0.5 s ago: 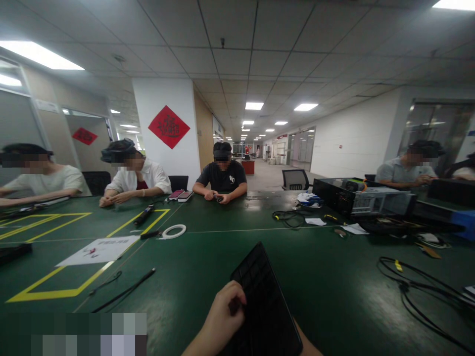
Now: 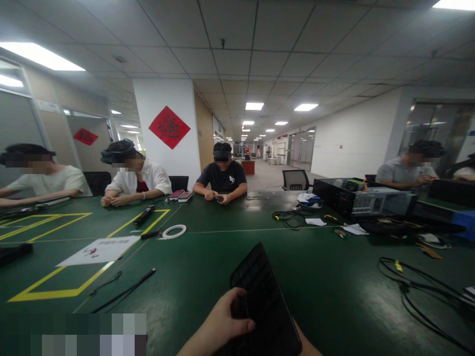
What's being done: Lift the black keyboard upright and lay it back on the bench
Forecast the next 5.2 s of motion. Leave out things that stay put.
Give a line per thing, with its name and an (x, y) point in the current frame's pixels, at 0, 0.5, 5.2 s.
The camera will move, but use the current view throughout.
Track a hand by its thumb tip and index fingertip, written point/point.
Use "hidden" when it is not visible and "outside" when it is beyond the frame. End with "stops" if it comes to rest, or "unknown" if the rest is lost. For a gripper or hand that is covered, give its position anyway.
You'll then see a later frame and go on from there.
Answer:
black keyboard: (263, 305) (261, 304) (284, 312)
left hand: (250, 322)/(248, 296) (248, 326)/(245, 294) (245, 280)/(240, 295)

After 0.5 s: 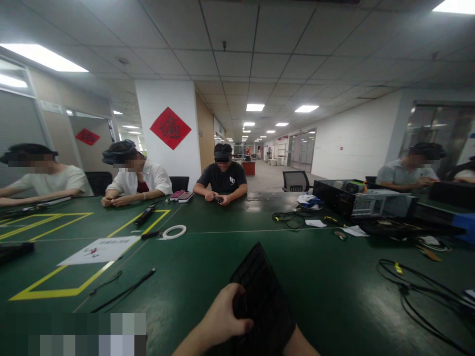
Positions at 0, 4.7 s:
black keyboard: (260, 305) (283, 313)
left hand: (247, 327)/(244, 295) (244, 281)/(240, 295)
right hand: (256, 306)/(251, 294) (283, 307)/(274, 296)

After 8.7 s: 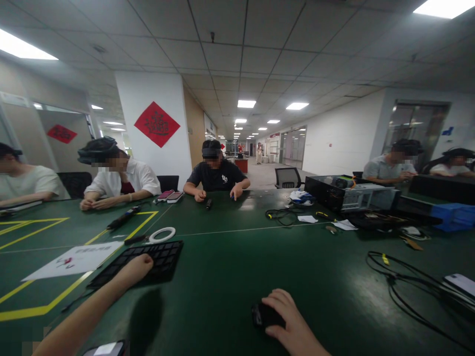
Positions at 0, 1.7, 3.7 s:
black keyboard: (140, 265) (138, 266) (153, 257)
black computer mouse: (267, 316) (368, 302) (365, 302)
left hand: (152, 265)/(152, 267) (186, 318)/(189, 325) (164, 254)/(160, 256)
right hand: (272, 334)/(262, 302) (371, 307)/(369, 293) (364, 303)/(363, 292)

